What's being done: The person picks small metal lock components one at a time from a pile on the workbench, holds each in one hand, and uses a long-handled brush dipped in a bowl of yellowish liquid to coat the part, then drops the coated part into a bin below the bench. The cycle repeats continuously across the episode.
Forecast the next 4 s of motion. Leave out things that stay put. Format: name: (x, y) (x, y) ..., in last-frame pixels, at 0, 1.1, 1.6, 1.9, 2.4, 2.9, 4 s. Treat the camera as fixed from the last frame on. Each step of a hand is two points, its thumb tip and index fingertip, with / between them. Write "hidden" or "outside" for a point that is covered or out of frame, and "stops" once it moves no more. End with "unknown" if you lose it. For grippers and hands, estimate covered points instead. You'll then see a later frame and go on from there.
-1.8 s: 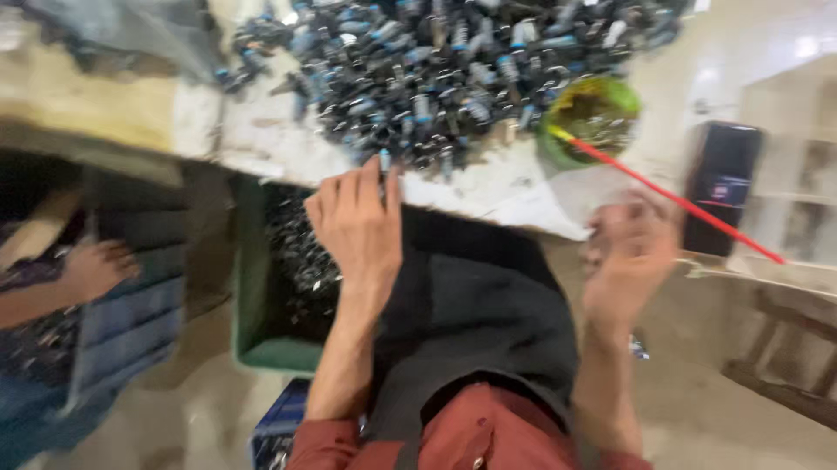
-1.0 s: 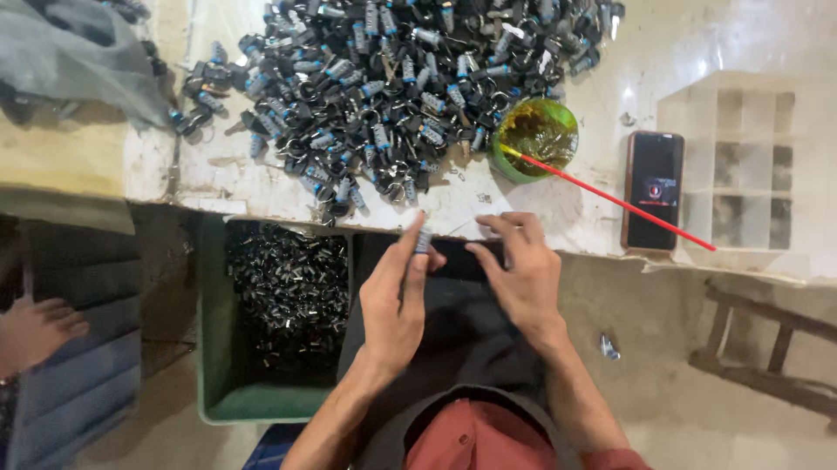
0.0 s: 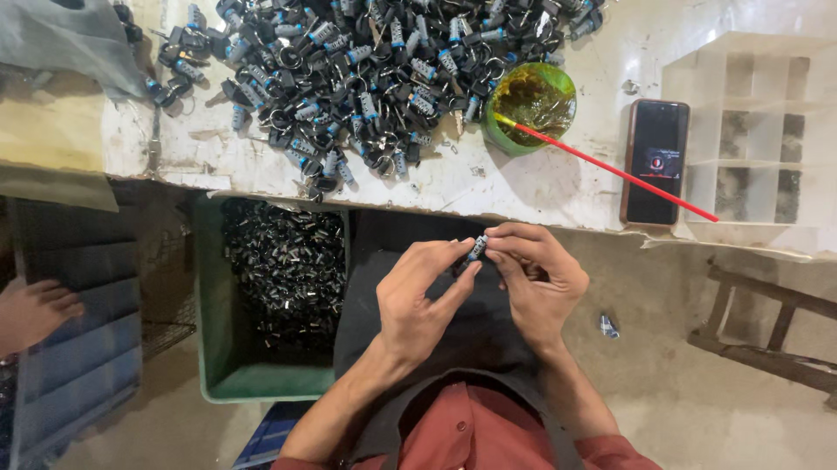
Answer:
red long-handled brush: (607, 168) (598, 224) (615, 233) (605, 166) stops
grey and blue lock cylinder with keys: (476, 249) (448, 223) (450, 230) hidden hidden hidden hidden
grey and blue lock cylinder with keys: hidden hidden hidden hidden hidden (354, 198) (468, 259)
left hand: (474, 268)/(464, 240) (449, 240)/(438, 215) (446, 247)/(432, 224) (372, 233)/(379, 202) (361, 184)/(367, 148) (368, 198)/(347, 188) (455, 261)/(472, 259)
right hand: (494, 250)/(499, 243) (650, 226)/(618, 224) (649, 231)/(615, 231) (591, 180)/(594, 167) (445, 237)/(436, 200) (452, 232)/(451, 194) (485, 267)/(494, 256)

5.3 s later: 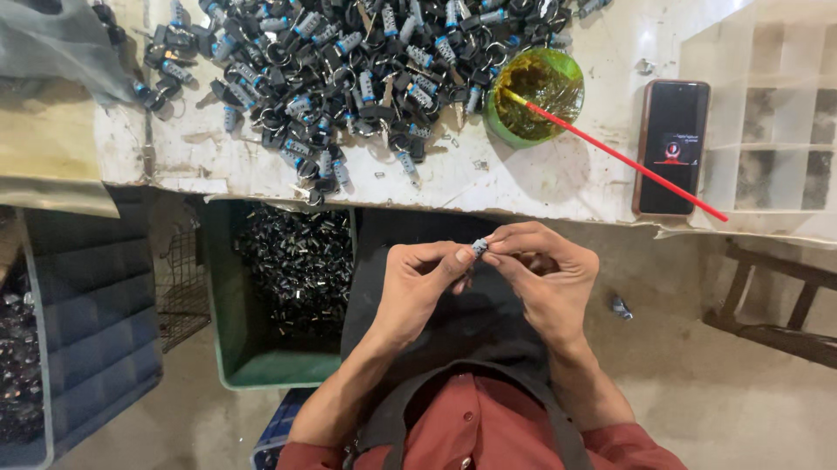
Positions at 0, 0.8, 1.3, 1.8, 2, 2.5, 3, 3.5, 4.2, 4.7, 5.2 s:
red long-handled brush: (615, 155) (615, 155) (592, 225) (609, 219) (636, 165) (629, 139) (629, 139) (629, 139) (614, 206) (672, 176) (627, 152)
grey and blue lock cylinder with keys: (479, 247) (481, 229) (455, 215) (450, 216) (333, 219) hidden hidden hidden hidden hidden hidden
grey and blue lock cylinder with keys: hidden hidden hidden hidden hidden (303, 171) (451, 225) (477, 239) (454, 216) (372, 224) hidden
left hand: (467, 253)/(480, 261) (478, 248)/(478, 217) (455, 235)/(443, 208) (448, 239)/(435, 214) (344, 233)/(317, 212) (307, 176)/(306, 162) (450, 243)/(441, 212) (469, 255)/(464, 235) (456, 235)/(445, 204) (376, 239)/(362, 217) (393, 188)/(402, 172)
right hand: (491, 257)/(499, 247) (636, 176)/(639, 152) (654, 234)/(624, 231) (653, 233)/(625, 229) (669, 180)/(648, 173) (475, 214)/(483, 177) (505, 225)/(510, 213) (491, 246)/(501, 236) (653, 212)/(635, 206) (669, 172)/(652, 169) (467, 211)/(473, 172)

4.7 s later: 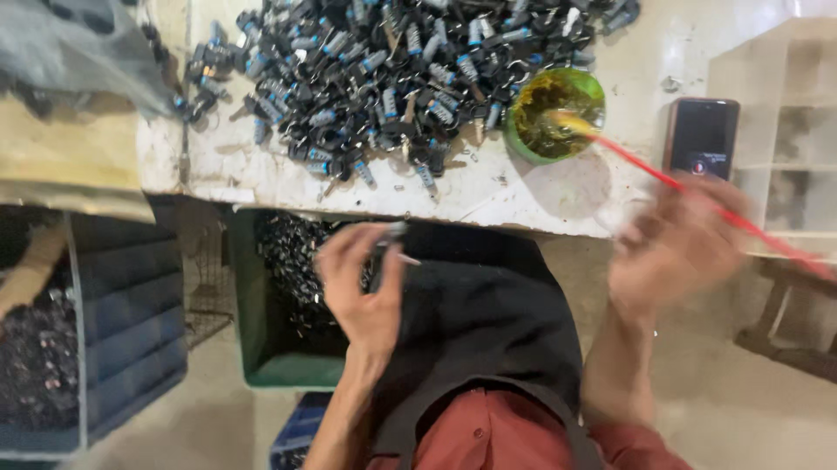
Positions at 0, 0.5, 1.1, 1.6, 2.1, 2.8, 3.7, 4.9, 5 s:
red long-handled brush: (700, 196) (652, 170) (652, 170) (652, 170) (652, 170) (615, 249) (653, 167) stops
grey and blue lock cylinder with keys: (426, 178) (417, 169) (492, 258) (493, 264) (511, 256) (475, 240) hidden hidden hidden
grey and blue lock cylinder with keys: (365, 172) (365, 172) (365, 172) (365, 172) (365, 172) (365, 172) (367, 186) (499, 261) (497, 259)
left hand: (396, 249)/(383, 227) (414, 199)/(423, 185) (470, 253)/(491, 261) (475, 262)/(488, 272) (507, 276)/(501, 242) (477, 254)/(467, 225) (377, 192)/(372, 182) (486, 272)/(493, 267) (484, 262)/(493, 269)
right hand: (697, 191)/(679, 187) (486, 224)/(494, 185) (512, 258)/(515, 250) (510, 267)/(521, 259) (523, 253)/(520, 235) (657, 257)/(631, 254) (496, 231)/(501, 196) (516, 260)/(532, 251) (535, 243)/(550, 238)

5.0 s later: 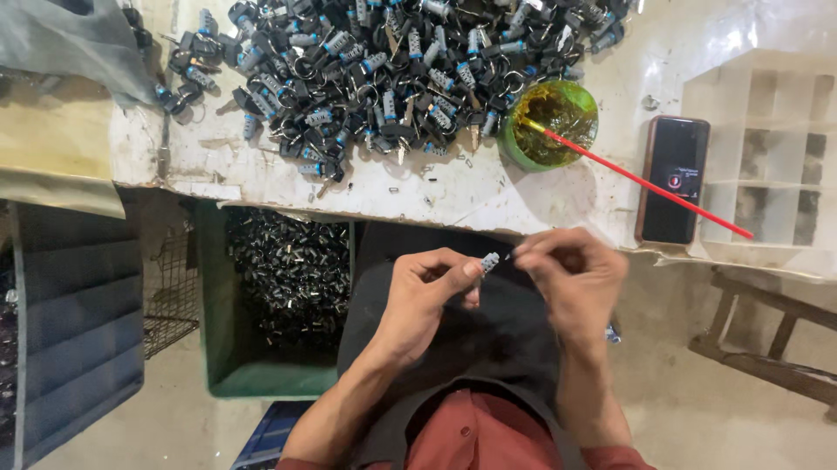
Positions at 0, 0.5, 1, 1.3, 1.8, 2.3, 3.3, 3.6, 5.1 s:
red long-handled brush: (638, 178) (638, 178) (638, 178) (638, 178) (650, 187) (603, 244) (651, 175) stops
grey and blue lock cylinder with keys: (487, 264) (402, 245) (472, 261) (481, 260) (475, 247) (469, 241) hidden hidden hidden
grey and blue lock cylinder with keys: hidden hidden hidden hidden hidden hidden (419, 159) (433, 190) (461, 235)
left hand: (473, 267)/(481, 274) (389, 240)/(402, 235) (468, 278)/(460, 249) (473, 282)/(467, 258) (471, 266)/(463, 238) (468, 258)/(459, 232) (414, 195)/(434, 160) (438, 201)/(429, 182) (459, 248)/(474, 215)
right hand: (521, 250)/(535, 245) (497, 243)/(508, 219) (501, 259)/(501, 248) (495, 267)/(503, 259) (677, 198)/(657, 187) (658, 259)/(628, 255) (511, 213)/(510, 202) (507, 209)/(504, 200) (511, 216)/(513, 205)

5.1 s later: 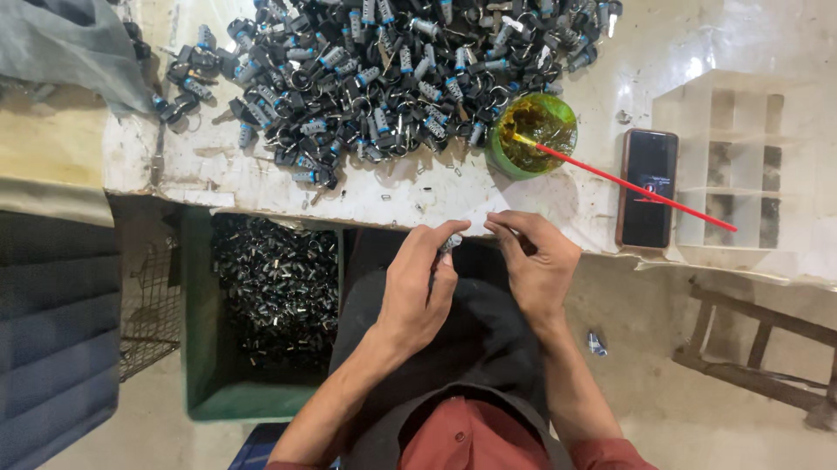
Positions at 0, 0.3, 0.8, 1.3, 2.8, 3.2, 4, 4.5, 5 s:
red long-handled brush: (625, 181) (625, 181) (625, 181) (625, 181) (586, 251) (620, 184) stops
grey and blue lock cylinder with keys: (450, 243) (449, 235) (461, 248) (475, 258) (457, 247) hidden hidden hidden hidden
grey and blue lock cylinder with keys: hidden hidden hidden hidden hidden hidden (395, 161) (481, 256) (489, 260)
left hand: (448, 256)/(462, 224) (450, 251)/(451, 208) (463, 264)/(454, 233) (470, 278)/(468, 248) (457, 264)/(447, 236) (369, 223)/(355, 192) (404, 175)/(387, 150) (483, 270)/(477, 239) (479, 276)/(484, 242)
right hand: (497, 226)/(498, 215) (488, 219)/(490, 213) (499, 244)/(497, 234) (491, 257)/(498, 252) (632, 256)/(607, 255) (573, 200)/(574, 193) (510, 233)/(518, 224) (498, 256)/(506, 248) (507, 250)/(522, 243)

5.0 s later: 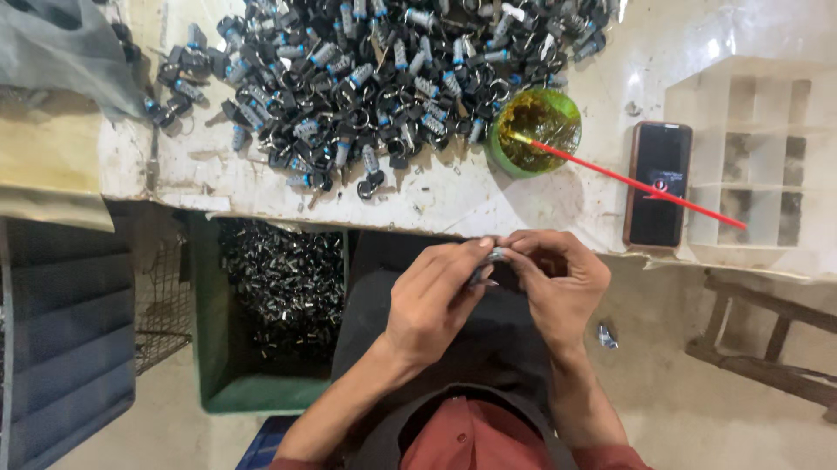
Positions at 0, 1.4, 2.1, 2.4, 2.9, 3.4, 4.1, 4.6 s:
red long-handled brush: (628, 180) (652, 211) (624, 179) (624, 179) (624, 179) (638, 193) (599, 247) (612, 183)
grey and blue lock cylinder with keys: (490, 258) (400, 239) hidden hidden hidden hidden hidden hidden
grey and blue lock cylinder with keys: (370, 162) (370, 162) (382, 199) (476, 247) (486, 253) (466, 232) (459, 228) (322, 238)
left hand: (480, 276)/(484, 241) (400, 253)/(384, 228) (390, 203)/(373, 189) (466, 267)/(466, 234) (475, 276)/(476, 251) (455, 247)/(452, 219) (458, 246)/(447, 216) (346, 254)/(322, 230)
right hand: (510, 247)/(525, 240) (661, 215)/(638, 200) (472, 248)/(475, 211) (501, 261)/(505, 249) (494, 261)/(507, 253) (664, 199)/(638, 185) (626, 255)/(603, 245) (591, 197)/(582, 188)

